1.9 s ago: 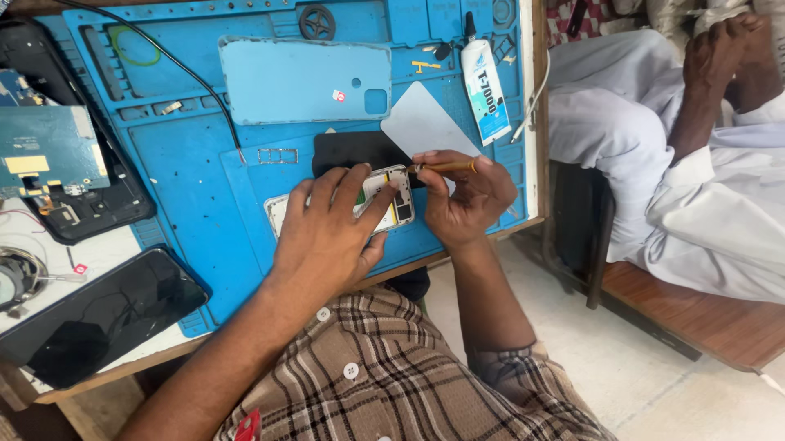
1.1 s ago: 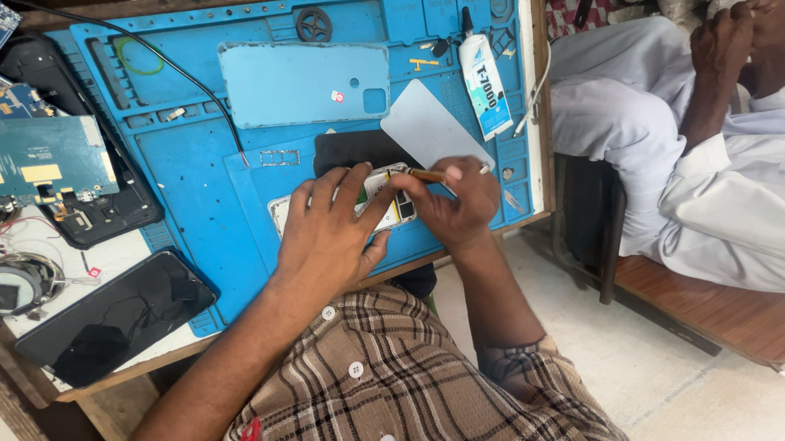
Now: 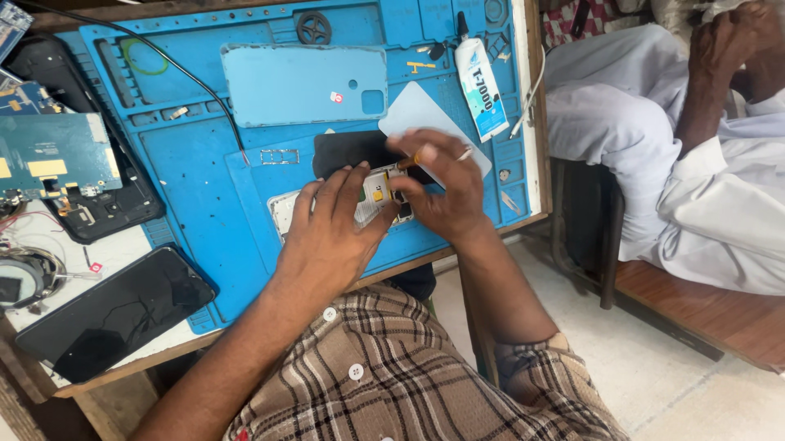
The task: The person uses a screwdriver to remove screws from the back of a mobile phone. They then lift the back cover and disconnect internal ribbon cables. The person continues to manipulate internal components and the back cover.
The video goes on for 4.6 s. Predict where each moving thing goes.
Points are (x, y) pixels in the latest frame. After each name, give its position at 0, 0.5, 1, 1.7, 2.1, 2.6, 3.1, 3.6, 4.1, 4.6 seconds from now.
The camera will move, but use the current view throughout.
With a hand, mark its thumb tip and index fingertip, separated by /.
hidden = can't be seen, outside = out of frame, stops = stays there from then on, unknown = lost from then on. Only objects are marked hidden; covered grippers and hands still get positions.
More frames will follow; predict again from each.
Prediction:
orange precision screwdriver: (412, 160) (413, 133) (208, 171) (185, 187) (427, 136) (427, 186) (422, 193) (412, 197) (485, 175) (444, 179)
left hand: (382, 223)/(391, 199) (379, 229)/(395, 201) (379, 233)/(384, 219) (381, 215)/(380, 174) (378, 225)/(396, 194) (373, 226)/(397, 198) (369, 221)/(393, 194) (372, 222)/(395, 192) (373, 223)/(396, 195) (379, 222)/(395, 188)
right hand: (390, 182)/(426, 155) (404, 149)/(421, 98) (210, 169)/(185, 159) (206, 168)/(194, 155) (423, 137)/(418, 144) (426, 191)/(424, 184) (416, 187)/(410, 180) (418, 189)/(407, 179) (453, 176)/(462, 164) (427, 188)/(478, 172)

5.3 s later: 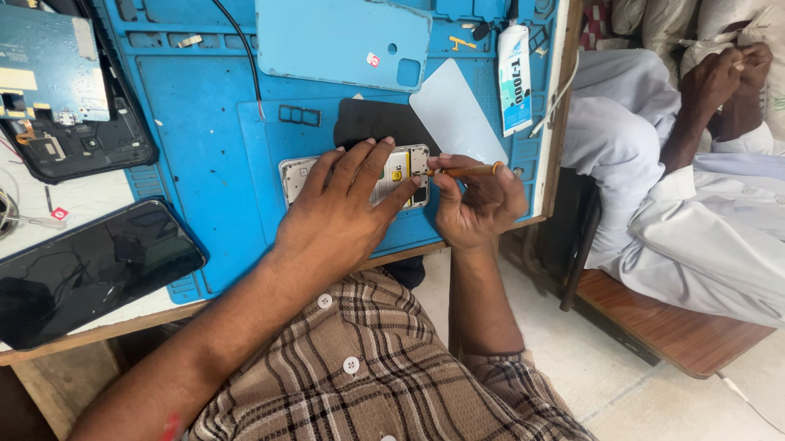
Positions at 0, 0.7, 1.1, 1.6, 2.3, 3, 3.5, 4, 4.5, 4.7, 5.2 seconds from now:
orange precision screwdriver: (464, 170) (444, 169) (458, 165) (458, 163) (453, 169) (279, 143) (218, 164) (435, 140) (442, 213) (436, 211) (432, 214)
left hand: (388, 207)/(410, 175) (386, 207)/(410, 179) (385, 206)/(405, 180) (385, 208)/(411, 181) (376, 209)/(416, 185) (391, 215)/(399, 190) (385, 203)/(387, 147) (383, 211)/(417, 184) (385, 206)/(419, 183) (383, 207)/(414, 183) (393, 218)/(409, 164)
right hand: (440, 179)/(499, 169) (419, 190)/(468, 154) (418, 177)/(493, 161) (421, 173)/(499, 155) (422, 172)/(490, 169) (292, 161)/(277, 148) (233, 173)/(234, 161) (440, 146)/(440, 134) (445, 211)/(447, 203) (439, 211)/(440, 201) (428, 207)/(428, 200)

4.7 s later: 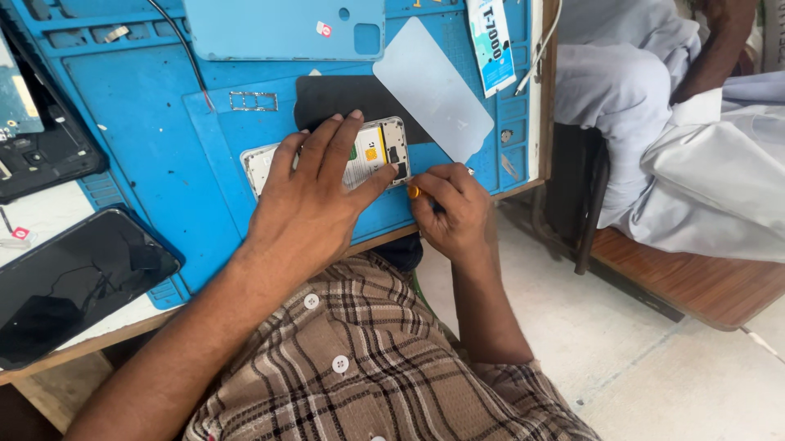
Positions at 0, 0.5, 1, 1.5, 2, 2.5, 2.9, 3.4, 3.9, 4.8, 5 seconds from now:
orange precision screwdriver: (415, 191) (409, 194) (407, 200) (437, 182) (466, 201) (455, 201) (451, 199) stops
left hand: (354, 194)/(385, 164) (366, 204)/(372, 145) (368, 203)/(367, 142) (367, 203)/(366, 142) (363, 202)/(371, 153) (364, 201)/(376, 150) (364, 201)/(376, 151) (365, 201)/(375, 156) (370, 209)/(384, 179) (371, 200)/(385, 176) (370, 200)/(384, 175)
right hand: (418, 190)/(416, 179) (404, 188)/(403, 180) (412, 189)/(400, 178) (429, 183)/(428, 166) (438, 205)/(505, 200) (428, 200)/(486, 207) (426, 197)/(481, 203) (423, 196)/(478, 200) (432, 192)/(491, 194) (429, 194)/(488, 197) (427, 195)/(484, 197)

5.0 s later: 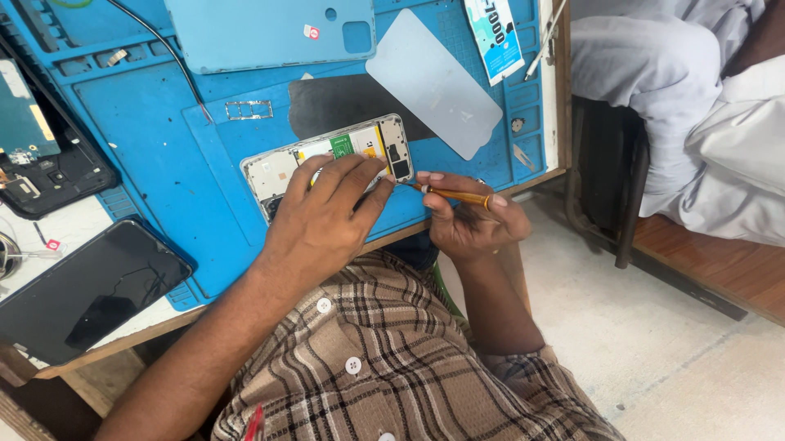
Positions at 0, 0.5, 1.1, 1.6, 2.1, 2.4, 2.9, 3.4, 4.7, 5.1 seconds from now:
orange precision screwdriver: (456, 195) (453, 195) (445, 189) (445, 185) (446, 181) (433, 181) (460, 184) (179, 197) (438, 164) (437, 161)
left hand: (371, 203)/(384, 178) (370, 201)/(383, 178) (370, 197)/(381, 179) (368, 205)/(355, 152) (369, 204)/(356, 151) (369, 202)/(356, 149) (370, 212)/(359, 156) (358, 207)/(348, 180) (384, 202)/(390, 151) (369, 192)/(391, 155)
right hand: (428, 196)/(485, 196) (425, 195)/(480, 197) (412, 194)/(488, 189) (402, 191)/(480, 186) (408, 191)/(489, 181) (408, 198)/(469, 181) (421, 184)/(499, 165) (189, 196)/(155, 191) (433, 166)/(442, 160) (433, 159)/(441, 154)

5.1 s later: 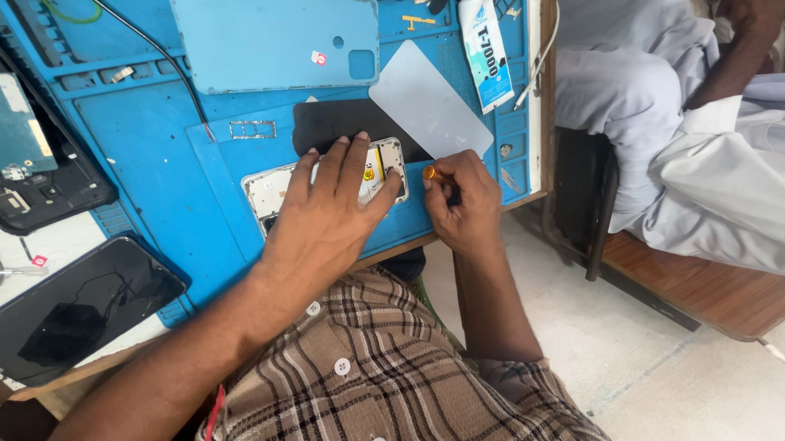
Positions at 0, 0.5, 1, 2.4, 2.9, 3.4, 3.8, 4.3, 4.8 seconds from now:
orange precision screwdriver: (432, 174) (416, 166) (414, 182) (467, 171) (465, 166) (464, 163) (456, 164) (441, 163) (421, 187)
left hand: (368, 202)/(390, 167) (367, 206)/(386, 162) (366, 203)/(387, 164) (382, 219)/(388, 171) (382, 218)/(387, 172) (382, 217)/(388, 170) (378, 224)/(372, 169) (378, 224)/(375, 152) (373, 225)/(371, 159)
right hand: (428, 172)/(436, 167) (415, 172)/(413, 156) (418, 172)/(411, 154) (438, 174)/(502, 171) (437, 170)/(500, 163) (437, 164)/(498, 160) (432, 170)/(489, 166) (416, 182)/(466, 161) (400, 185)/(435, 184)

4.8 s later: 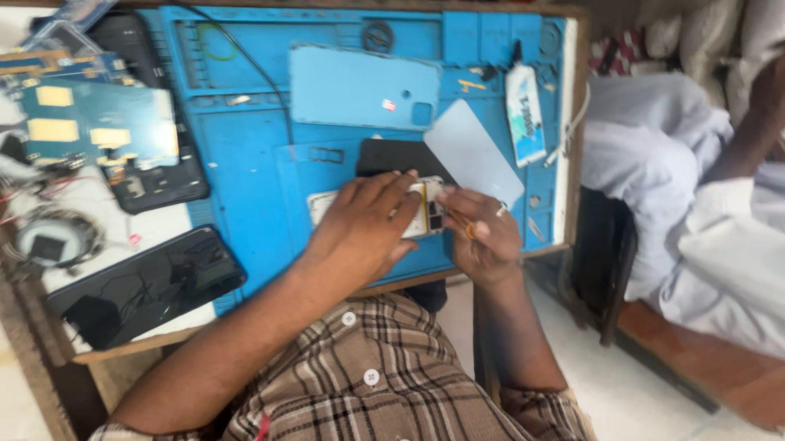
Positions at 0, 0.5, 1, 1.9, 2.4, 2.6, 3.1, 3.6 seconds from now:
orange precision screwdriver: (459, 222) (464, 208) (470, 210) (479, 199) (539, 176) (523, 182) (524, 197) (568, 223)
light blue phone back cover: (364, 88) (364, 88) (364, 88) (364, 88) (376, 91) (373, 90) (296, 150) (356, 120)
left hand: (410, 252)/(417, 195) (408, 249)/(415, 194) (410, 248)/(413, 195) (408, 249)/(416, 192) (364, 139)/(390, 72) (360, 138)/(383, 70) (296, 203)/(300, 136) (348, 165)/(359, 106)
right hand: (438, 220)/(473, 219) (447, 214)/(485, 209) (453, 212)/(494, 210) (445, 199)/(503, 194) (531, 188)/(553, 161) (483, 203)/(527, 165) (478, 214)/(520, 180) (556, 222)/(562, 211)

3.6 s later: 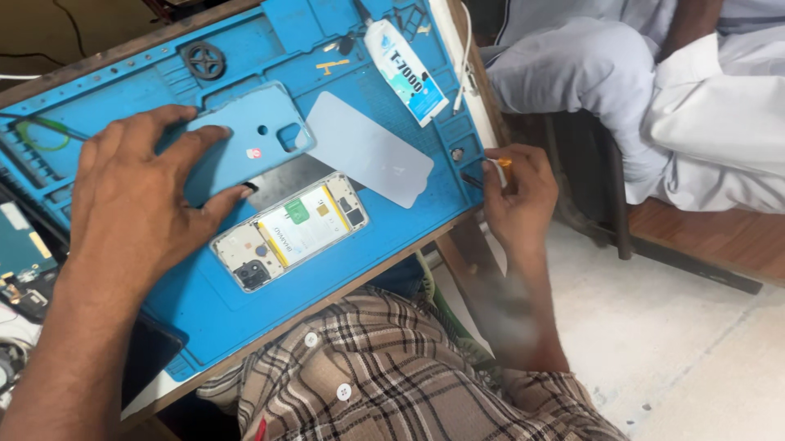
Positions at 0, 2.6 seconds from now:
orange precision screwdriver: (500, 163) (481, 142)
light blue phone back cover: (233, 147) (242, 131)
right hand: (489, 166)/(490, 153) (474, 157)/(485, 146)

